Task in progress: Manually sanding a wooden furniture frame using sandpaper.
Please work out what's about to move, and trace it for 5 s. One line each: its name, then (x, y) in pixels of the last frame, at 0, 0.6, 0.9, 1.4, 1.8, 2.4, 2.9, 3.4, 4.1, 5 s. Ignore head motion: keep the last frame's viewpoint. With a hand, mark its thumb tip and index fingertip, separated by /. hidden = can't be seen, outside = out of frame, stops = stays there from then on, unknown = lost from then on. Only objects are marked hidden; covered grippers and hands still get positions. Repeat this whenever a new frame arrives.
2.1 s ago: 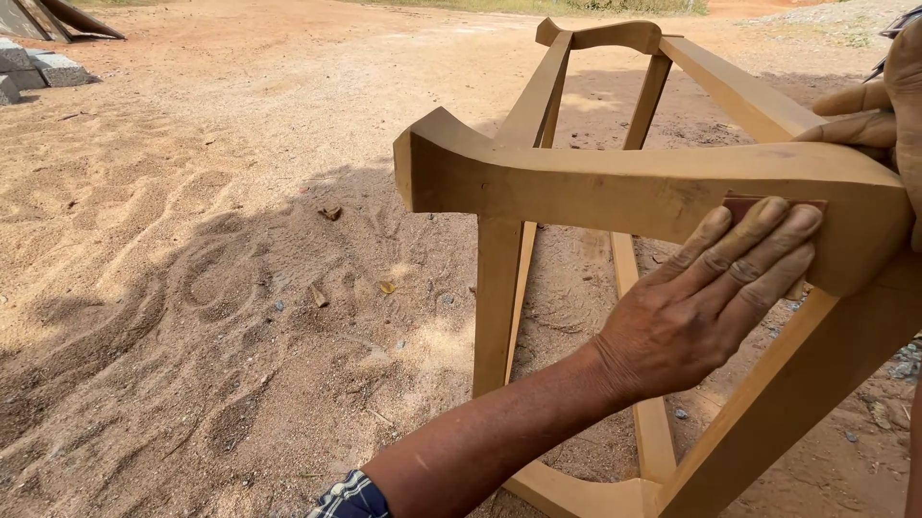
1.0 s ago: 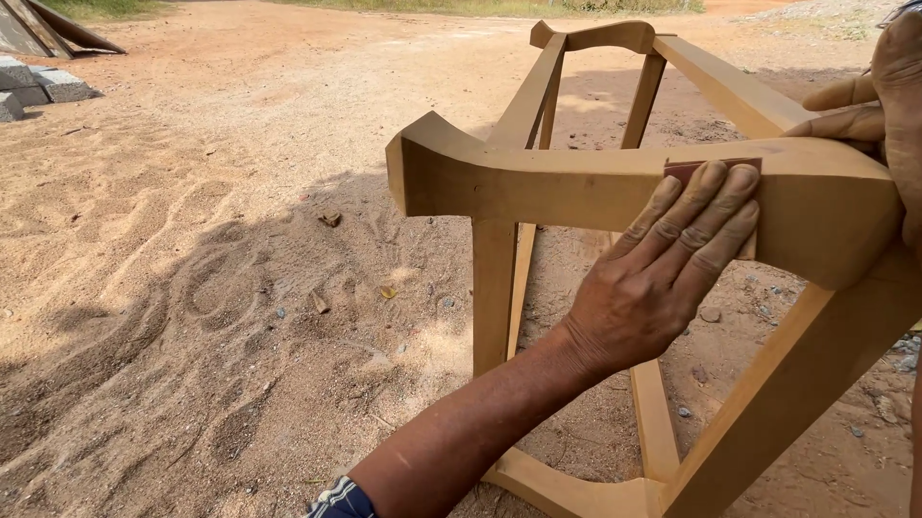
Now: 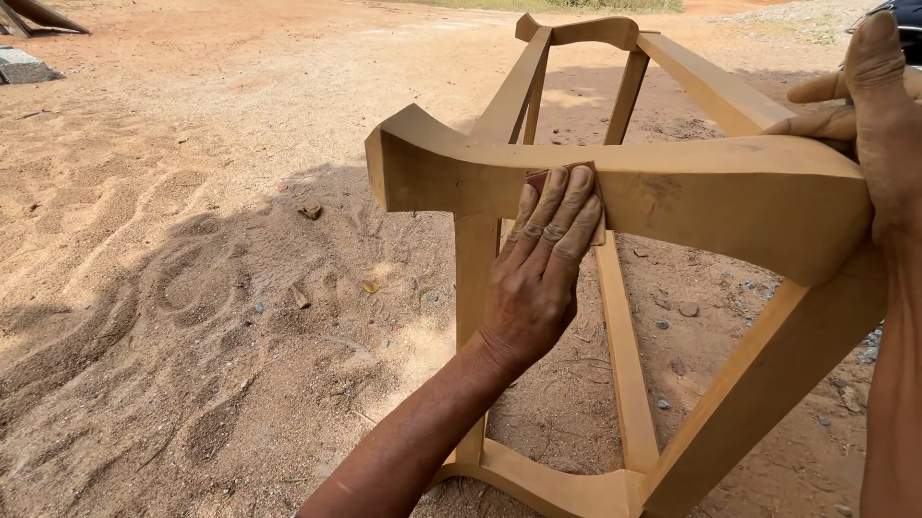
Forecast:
folded reddish-brown sandpaper: (563, 199) (649, 356) (630, 367) (665, 400) outside outside outside outside hidden hidden
left hand: (575, 234)/(599, 194) (609, 346)/(635, 331) (580, 354)/(619, 341) (625, 381)/(637, 374) (548, 388)/(564, 351) (444, 272)/(454, 257) (435, 261)/(447, 248) (495, 31)/(447, 60) (494, 116)/(448, 109) (493, 119)/(454, 106)
right hand: (864, 55)/(805, 99) (853, 55)/(809, 100) (915, 122)/(889, 137) (709, 425)/(691, 376) outside outside outside outside (513, 198)/(504, 165) (566, 235)/(555, 197)

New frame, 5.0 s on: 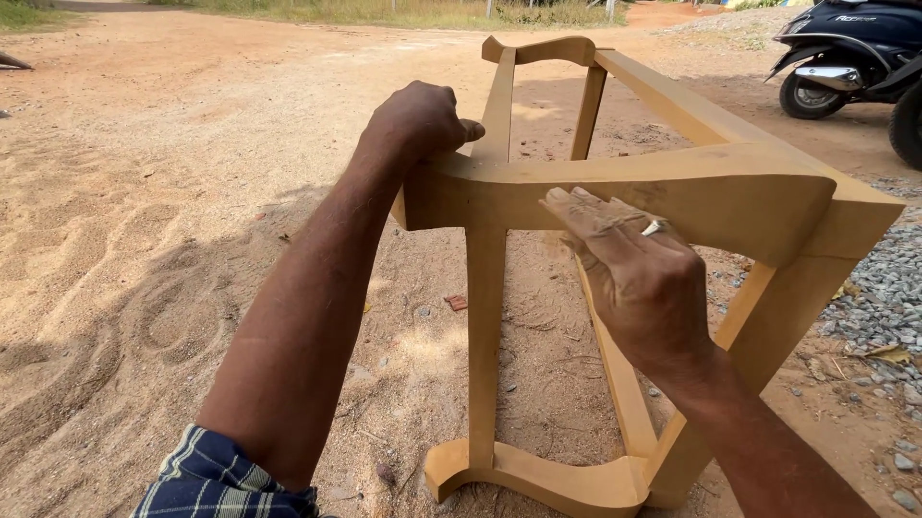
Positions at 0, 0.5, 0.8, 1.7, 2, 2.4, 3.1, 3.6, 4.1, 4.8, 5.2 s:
folded reddish-brown sandpaper: hidden (620, 188) (645, 192) (683, 192) (719, 189) (643, 173) (720, 190) (703, 209) (682, 225) (599, 211) (626, 207)
left hand: (482, 136)/(443, 125) (486, 146)/(446, 133) (483, 159)/(444, 126) (477, 152)/(446, 121) (473, 149)/(444, 112) (470, 144)/(445, 111) (468, 149)/(442, 109) (471, 142)/(439, 112) (476, 137)/(443, 108) (483, 134)/(447, 113) (474, 137)/(445, 109)
right hand: (571, 235)/(560, 201) (628, 225)/(595, 209) (635, 233)/(608, 213) (671, 236)/(641, 213) (701, 259)/(671, 226) (653, 219)/(619, 202) (683, 247)/(654, 222) (690, 267)/(661, 235) (695, 271)/(650, 251) (605, 250)/(573, 236) (628, 257)/(597, 233)

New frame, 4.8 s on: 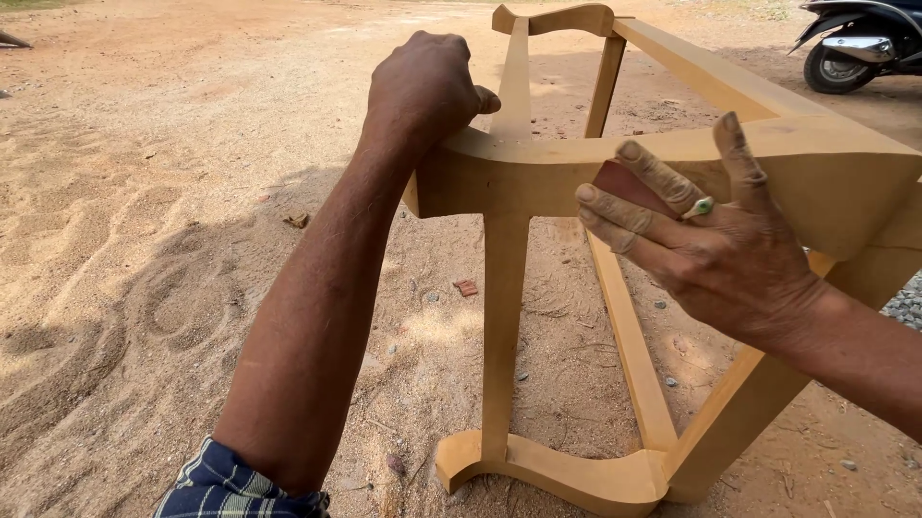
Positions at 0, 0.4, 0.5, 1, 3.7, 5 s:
folded reddish-brown sandpaper: (631, 191) (663, 186) (590, 179) (608, 181) (821, 478) (606, 212)
left hand: (498, 105)/(456, 82) (487, 109)/(454, 77) (488, 109)/(453, 78) (482, 106)/(451, 78) (513, 134)/(469, 97) (496, 116)/(467, 121)
right hand: (638, 235)/(601, 220) (665, 242)/(628, 215) (593, 228)/(573, 212) (611, 228)/(584, 213) (851, 459)/(839, 418) (626, 246)/(581, 223)

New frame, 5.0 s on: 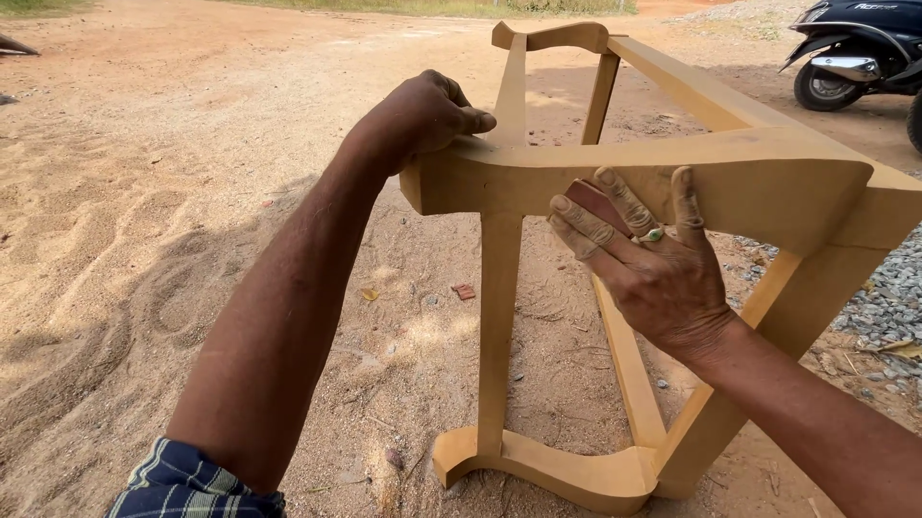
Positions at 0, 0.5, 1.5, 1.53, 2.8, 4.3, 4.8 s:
folded reddish-brown sandpaper: (596, 210) (622, 178) (635, 203) (667, 207) (583, 168) (601, 191) (590, 198)
left hand: (493, 122)/(466, 126) (484, 124)/(459, 132) (478, 131)/(455, 129) (478, 131)/(454, 126) (484, 128)/(448, 114) stops
right hand: (615, 242)/(573, 221) (641, 223)/(595, 200) (652, 242)/(608, 224) (685, 250)/(641, 232) (614, 222)/(572, 193) (620, 235)/(581, 216) (591, 241)/(559, 213)

